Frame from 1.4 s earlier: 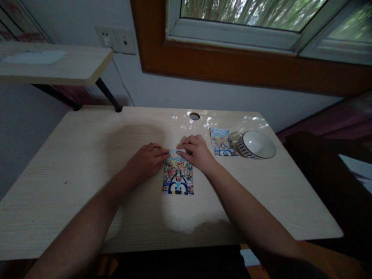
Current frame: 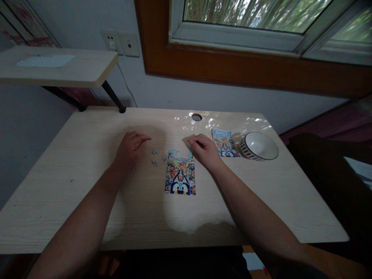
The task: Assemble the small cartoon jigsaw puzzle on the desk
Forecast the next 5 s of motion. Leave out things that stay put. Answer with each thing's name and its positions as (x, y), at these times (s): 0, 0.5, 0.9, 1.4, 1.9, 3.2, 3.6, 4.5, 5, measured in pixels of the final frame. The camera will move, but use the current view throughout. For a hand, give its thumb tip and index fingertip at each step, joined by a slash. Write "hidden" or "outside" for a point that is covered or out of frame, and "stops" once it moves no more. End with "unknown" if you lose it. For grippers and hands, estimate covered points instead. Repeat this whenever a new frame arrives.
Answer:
left hand: (145, 141)/(151, 139) (138, 150)/(138, 148) (138, 156)/(140, 154) (146, 160)/(149, 158) (152, 160)/(154, 159) (163, 159)/(166, 155) stops

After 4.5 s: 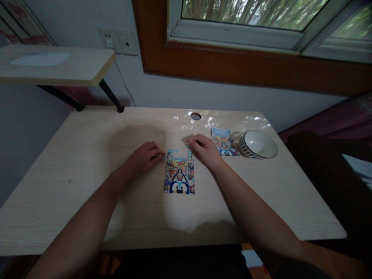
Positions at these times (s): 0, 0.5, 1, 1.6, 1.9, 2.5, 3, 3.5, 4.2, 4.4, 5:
small light blue jigsaw piece: (164, 157) (165, 158) (165, 159) (167, 158) (170, 156) (172, 154) (174, 153) stops
left hand: (163, 157)/(165, 155) (163, 160)/(166, 156) (163, 160)/(164, 158) (165, 159)/(166, 156) (167, 158)/(167, 157) (167, 156)/(169, 152) (166, 158)/(172, 154) stops
right hand: (189, 142)/(186, 143) (185, 145)/(181, 147) (184, 146)/(181, 148) (179, 153)/(177, 153) (173, 160)/(173, 156) (178, 156)/(177, 153) stops

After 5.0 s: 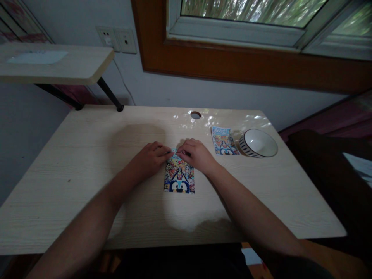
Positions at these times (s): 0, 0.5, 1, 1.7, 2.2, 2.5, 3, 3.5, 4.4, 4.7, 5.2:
right hand: (177, 154)/(178, 153) (177, 152)/(179, 149) (178, 150)/(180, 150) (184, 145)/(182, 147) (189, 141)/(186, 142) (195, 135)/(191, 137) (192, 146)/(188, 143) (188, 144)/(186, 144) (188, 145)/(186, 145) (188, 144)/(187, 145) (183, 148)/(183, 145)

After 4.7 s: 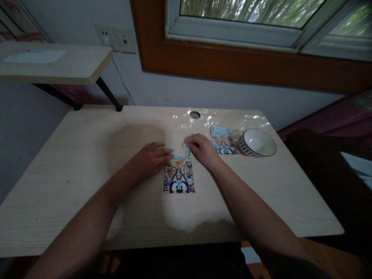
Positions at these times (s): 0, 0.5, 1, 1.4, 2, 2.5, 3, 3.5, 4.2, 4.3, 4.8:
small pale blue jigsaw piece: (184, 145) (182, 147) (182, 148) (181, 149) (181, 150) (180, 150) (179, 150) (179, 151) (179, 152) (180, 152) hidden
right hand: (188, 144)/(186, 145) (183, 147)/(183, 145) (187, 144)/(180, 143) (180, 152)/(181, 148) (180, 151)/(177, 149) (178, 154)/(177, 149) (178, 152)/(177, 149) (177, 153)/(176, 149) (180, 149)/(177, 148) (180, 149)/(178, 148) (182, 146)/(179, 148)

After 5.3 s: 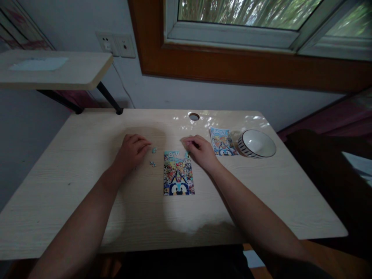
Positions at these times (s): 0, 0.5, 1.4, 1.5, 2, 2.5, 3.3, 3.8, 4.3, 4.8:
small blue patterned jigsaw piece: hidden (134, 167) (141, 160) (145, 158) (150, 155) (150, 154) hidden hidden hidden hidden
left hand: (148, 146)/(151, 145) (148, 149)/(152, 146) (140, 161)/(142, 150) (144, 158)/(144, 152) (148, 153)/(147, 153) (148, 152)/(149, 153) (150, 164)/(152, 161) (154, 162)/(154, 163) stops

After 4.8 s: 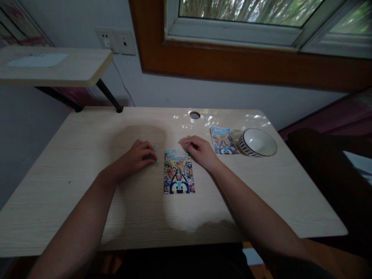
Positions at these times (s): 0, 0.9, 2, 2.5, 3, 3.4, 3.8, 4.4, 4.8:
small blue and white jigsaw piece: (156, 163) (158, 163) (167, 154) (173, 154) (175, 154) stops
left hand: (156, 162)/(156, 161) (157, 162)/(157, 163) (167, 158)/(167, 148) (166, 153)/(168, 150) (169, 161)/(175, 157) (169, 162)/(176, 156) (169, 163)/(176, 157) (164, 158)/(170, 156) (170, 163)/(176, 156)
right hand: (185, 145)/(181, 145) (185, 145)/(181, 145) (174, 162)/(171, 156) (178, 160)/(176, 156) (180, 157)/(180, 154) (181, 157)/(181, 153) (181, 156)/(180, 156) (182, 153)/(181, 153) (181, 154)/(182, 153)

